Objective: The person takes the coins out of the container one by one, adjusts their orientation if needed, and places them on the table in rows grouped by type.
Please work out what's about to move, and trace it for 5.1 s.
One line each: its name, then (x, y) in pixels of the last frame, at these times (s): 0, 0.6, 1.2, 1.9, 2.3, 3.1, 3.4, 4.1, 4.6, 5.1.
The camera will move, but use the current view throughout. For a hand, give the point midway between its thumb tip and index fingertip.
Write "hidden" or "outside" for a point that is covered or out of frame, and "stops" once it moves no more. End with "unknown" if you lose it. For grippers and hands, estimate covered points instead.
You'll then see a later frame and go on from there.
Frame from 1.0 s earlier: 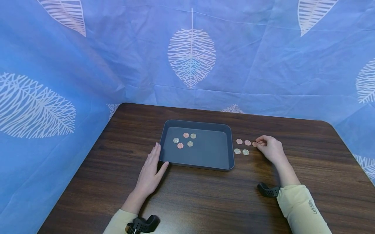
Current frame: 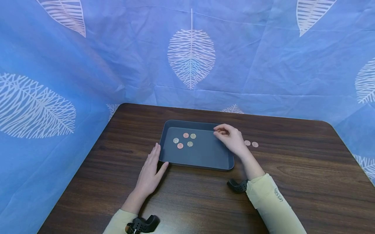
gold coin: (190, 144) (190, 144) (190, 144) (191, 145) (191, 145) (208, 143) (224, 141) (251, 145) (254, 152) (254, 152)
right hand: (219, 131) (195, 139) (193, 144) (194, 145) (195, 145) (212, 141) (229, 139) (256, 143) (258, 149) (258, 151)

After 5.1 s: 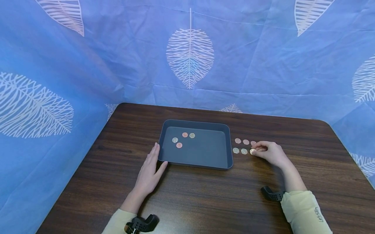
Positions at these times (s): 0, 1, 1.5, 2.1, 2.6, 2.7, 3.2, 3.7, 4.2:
right hand: (256, 150) (255, 150) (238, 137) (208, 132) (195, 129) (194, 130) (194, 133) (194, 136) (195, 138)

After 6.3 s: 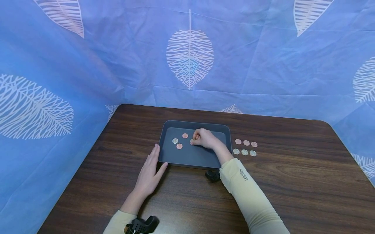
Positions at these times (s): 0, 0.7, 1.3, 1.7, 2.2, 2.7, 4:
gold coin: (193, 141) (192, 141) (193, 141) (193, 141) (191, 139) (199, 137) (254, 143)
right hand: (196, 142) (196, 142) (197, 142) (196, 141) (193, 140) (201, 136) (257, 143)

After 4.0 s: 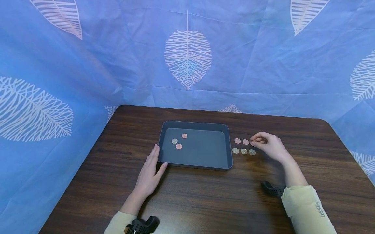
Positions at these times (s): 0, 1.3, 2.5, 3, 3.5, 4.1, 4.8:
gold coin: (253, 142) (262, 152) hidden (262, 153) stops
right hand: (255, 141) (263, 152) (241, 133) (196, 136) (181, 142) (181, 147) (183, 147)

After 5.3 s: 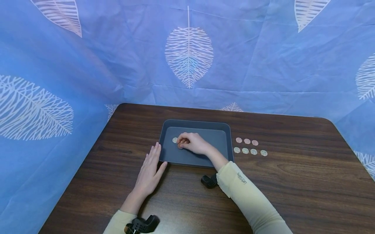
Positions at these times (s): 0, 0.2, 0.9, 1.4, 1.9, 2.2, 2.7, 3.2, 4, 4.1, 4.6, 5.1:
copper coin: (180, 145) (185, 144) (212, 135) (235, 134) (256, 137) (260, 142) stops
right hand: (182, 144) (186, 143) (215, 133) (239, 132) (259, 136) (263, 140) (266, 142) (264, 143) (264, 139) (262, 137) (240, 132) (200, 131)

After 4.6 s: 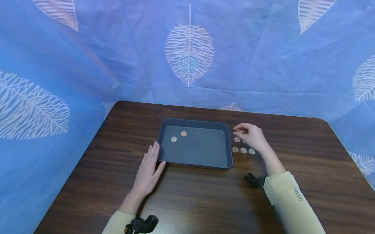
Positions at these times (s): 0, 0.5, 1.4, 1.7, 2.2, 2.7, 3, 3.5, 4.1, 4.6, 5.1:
copper coin: (183, 134) (183, 134) (184, 136) (184, 137) (184, 139) (184, 140) (187, 137) (211, 132) (249, 134) (265, 140) (268, 144)
right hand: (238, 132) (199, 130) (186, 135) (186, 137) (188, 140) (186, 138) (189, 135) (214, 130) (252, 131) (269, 138) (272, 142)

